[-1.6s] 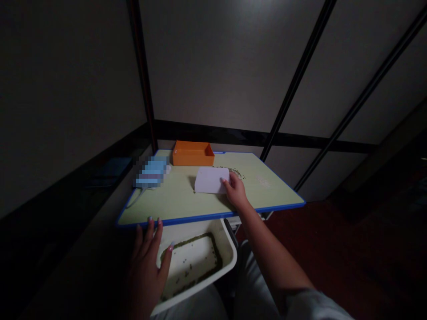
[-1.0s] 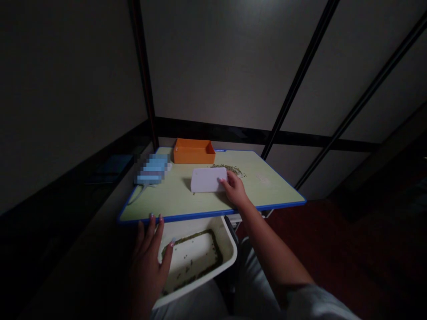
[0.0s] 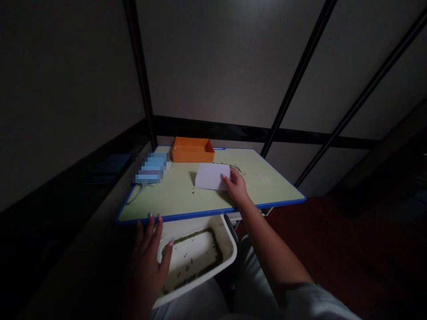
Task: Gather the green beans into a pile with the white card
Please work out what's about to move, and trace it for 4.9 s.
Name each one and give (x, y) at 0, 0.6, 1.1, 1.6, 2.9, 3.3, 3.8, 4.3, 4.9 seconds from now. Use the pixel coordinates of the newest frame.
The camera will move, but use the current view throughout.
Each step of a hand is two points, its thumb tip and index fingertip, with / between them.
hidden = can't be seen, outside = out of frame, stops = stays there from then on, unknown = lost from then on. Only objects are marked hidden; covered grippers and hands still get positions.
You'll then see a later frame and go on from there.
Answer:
white card: (213, 176) (213, 176) (208, 178) (206, 181) (203, 195) (202, 196) (203, 196) (203, 196) (225, 165)
green beans: (233, 168) (232, 168) (225, 170) stops
right hand: (222, 175)/(222, 173) (222, 176)/(221, 174) (216, 179)/(216, 175) (215, 181)/(213, 177) (212, 197)/(211, 181) (212, 200)/(212, 182) (213, 199)/(212, 182) (214, 199)/(213, 182) (229, 171)/(237, 168)

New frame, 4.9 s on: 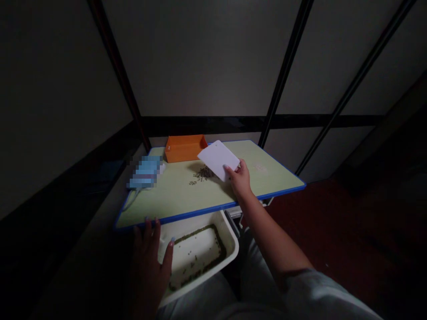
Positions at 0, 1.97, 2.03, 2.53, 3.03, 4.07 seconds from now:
white card: (219, 160) (203, 172) (202, 171) (197, 170) (196, 176) (218, 175)
green beans: (206, 173) (225, 162) (224, 162) (227, 163) (224, 164) (217, 160)
left hand: (169, 244)/(157, 222) (147, 256)/(147, 232) (148, 256)/(146, 232) (149, 258)/(143, 234) stops
right hand: (224, 166)/(232, 162) (212, 175)/(213, 165) (212, 175)/(212, 164) (207, 172)/(206, 161) (205, 176)/(202, 164) (226, 174)/(226, 161)

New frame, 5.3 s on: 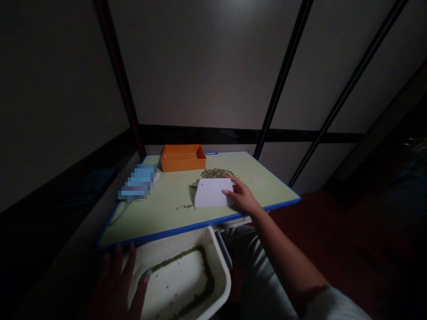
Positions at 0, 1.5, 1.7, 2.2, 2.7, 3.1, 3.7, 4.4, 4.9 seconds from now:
white card: (214, 193) (206, 202) (204, 206) (206, 203) (204, 204) (204, 200) (199, 199) (202, 204) (202, 204)
right hand: (223, 192)/(222, 178) (215, 202)/(222, 194) (212, 207)/(219, 199) (215, 205)/(220, 197) (211, 206)/(217, 199) (211, 201)/(216, 194) (208, 200)/(213, 191) (212, 204)/(216, 196) (212, 204)/(217, 197)

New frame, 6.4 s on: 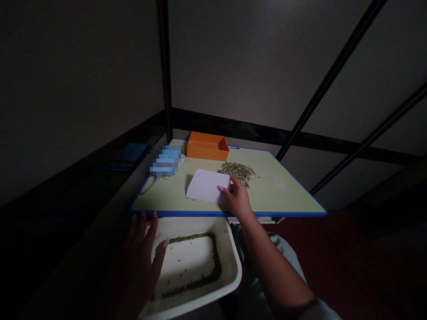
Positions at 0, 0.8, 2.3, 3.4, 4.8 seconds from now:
white card: (208, 187) (205, 189) (247, 180) (234, 193) (232, 191)
green beans: (237, 171) (237, 171) (222, 172) (237, 170) (237, 169)
left hand: (160, 242)/(155, 216) (144, 233)/(154, 205) stops
right hand: (220, 187)/(223, 178) (216, 189)/(218, 179) (255, 185)/(258, 183) (244, 194)/(246, 192) (242, 192)/(244, 191)

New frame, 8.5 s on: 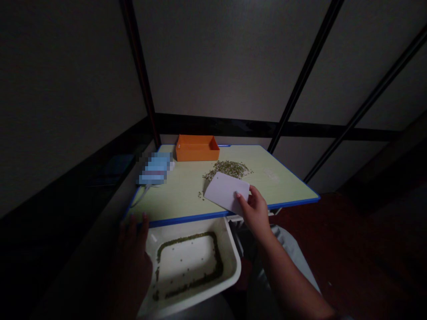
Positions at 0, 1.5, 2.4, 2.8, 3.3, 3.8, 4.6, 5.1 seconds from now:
white card: (227, 192) (226, 191) (218, 196) (219, 193) (206, 194) (208, 193) (219, 191) (220, 188)
right hand: (237, 193)/(238, 188) (236, 191)/(239, 186) (229, 195)/(231, 190) (228, 194)/(230, 189) (217, 193)/(217, 187) (222, 191)/(222, 186) (229, 191)/(230, 187) (230, 190)/(232, 185)

